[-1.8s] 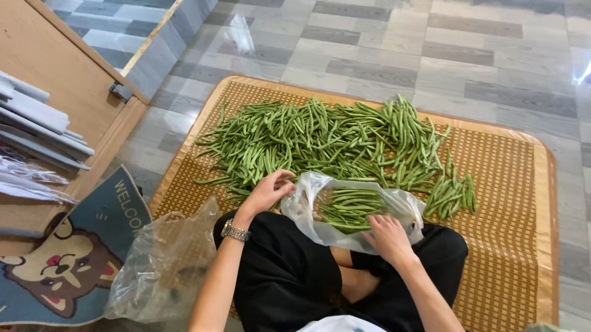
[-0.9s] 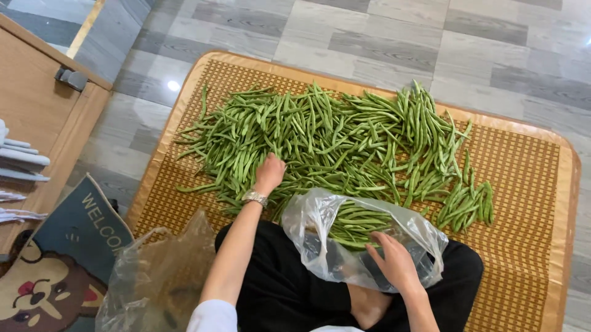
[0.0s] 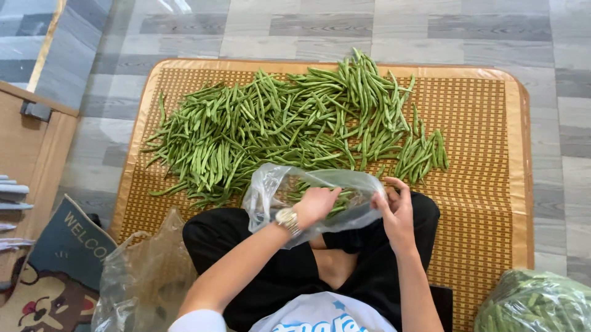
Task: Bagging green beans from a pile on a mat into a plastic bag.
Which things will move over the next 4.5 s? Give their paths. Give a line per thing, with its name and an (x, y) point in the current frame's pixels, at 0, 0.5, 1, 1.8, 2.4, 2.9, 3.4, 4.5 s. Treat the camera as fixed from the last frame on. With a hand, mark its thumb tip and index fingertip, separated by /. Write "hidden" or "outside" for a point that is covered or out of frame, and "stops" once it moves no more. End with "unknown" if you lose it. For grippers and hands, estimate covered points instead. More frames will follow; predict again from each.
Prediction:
translucent white plastic bag: (314, 203) (314, 207) (313, 203) (300, 203) (305, 205) stops
handful of green beans: (340, 197) (331, 211) hidden hidden hidden hidden hidden hidden
handful of green beans: hidden hidden hidden hidden hidden (365, 147) (369, 146) (351, 151)
left hand: (334, 199)/(334, 197) (333, 206)/(333, 204) (331, 219)/(328, 222) (334, 212)/(331, 215) (335, 176)/(323, 184) (358, 156)/(354, 158) (368, 157)/(363, 159) (356, 167)/(356, 172)
right hand: (378, 196)/(387, 179) (362, 224)/(363, 200) (367, 226)/(362, 210) (394, 170)/(397, 158) (382, 154)/(379, 143) (383, 151)/(383, 144) (386, 151)/(386, 147) (382, 165)/(381, 161)

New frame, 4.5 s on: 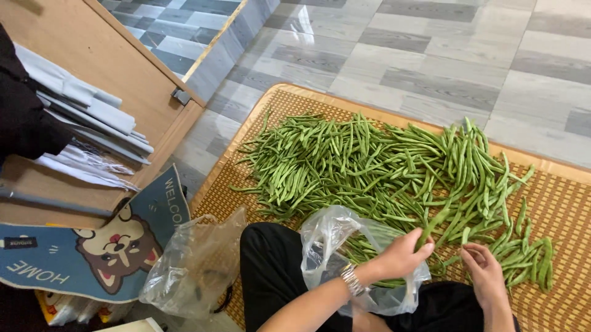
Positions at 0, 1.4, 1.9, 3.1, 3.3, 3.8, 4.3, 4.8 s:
translucent white plastic bag: (360, 258) (358, 250) (358, 250) (345, 251) (348, 251) (348, 256) (354, 255) (359, 255)
handful of green beans: (432, 226) (373, 254) hidden hidden hidden hidden hidden hidden
handful of green beans: hidden hidden hidden hidden hidden hidden (454, 224) (470, 240)
left hand: (433, 246)/(431, 250) (359, 251)/(366, 249) (377, 245)/(378, 248) (375, 279)/(375, 269) (369, 269)/(364, 251) (332, 265)/(316, 236) (338, 273)/(337, 255) (311, 246)/(306, 225)
right hand: (461, 251)/(461, 246) (410, 282)/(416, 262) (407, 307)/(413, 283) (474, 272)/(485, 267) (436, 246)/(447, 239) (439, 224)/(450, 221) (439, 230)/(444, 227) (475, 229)/(483, 229)

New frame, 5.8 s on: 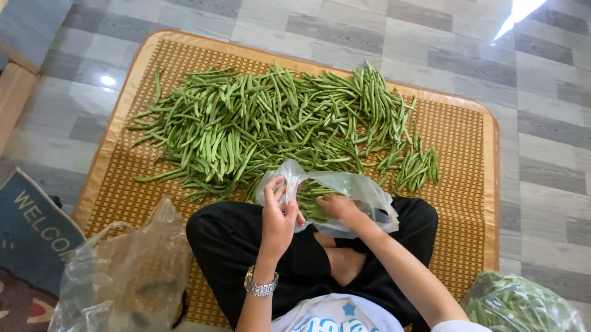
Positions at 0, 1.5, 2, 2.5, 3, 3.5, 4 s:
translucent white plastic bag: (328, 200) (333, 201) (336, 202) (336, 202) (337, 200) (347, 203) (347, 203)
handful of green beans: hidden hidden hidden (207, 147) (219, 151) (326, 190) (363, 212)
left hand: (292, 202)/(283, 180) (226, 149)/(216, 141) (205, 159)/(198, 142) (209, 154)/(194, 147) (216, 158)/(216, 169) (315, 219)/(314, 216) (338, 238)/(342, 237)
right hand: (323, 210)/(319, 202) (330, 221)/(329, 208) (335, 218)/(336, 207) (337, 221)/(339, 207) (341, 215)/(341, 205) (324, 219)/(322, 199) (378, 206)/(375, 212)

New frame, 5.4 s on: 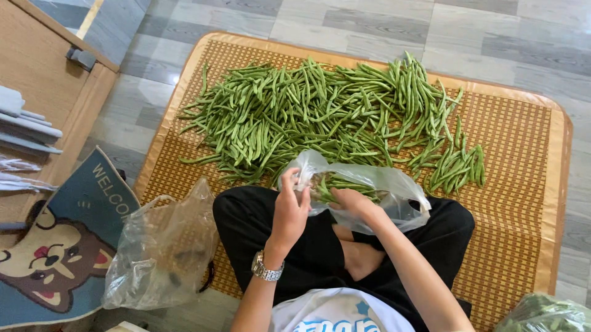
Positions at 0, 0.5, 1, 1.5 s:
translucent white plastic bag: (356, 192) (338, 190) (337, 188) (346, 190)
right hand: (326, 207)/(333, 193) (316, 183)/(328, 181) (312, 196)/(321, 193) (318, 210)/(315, 205)

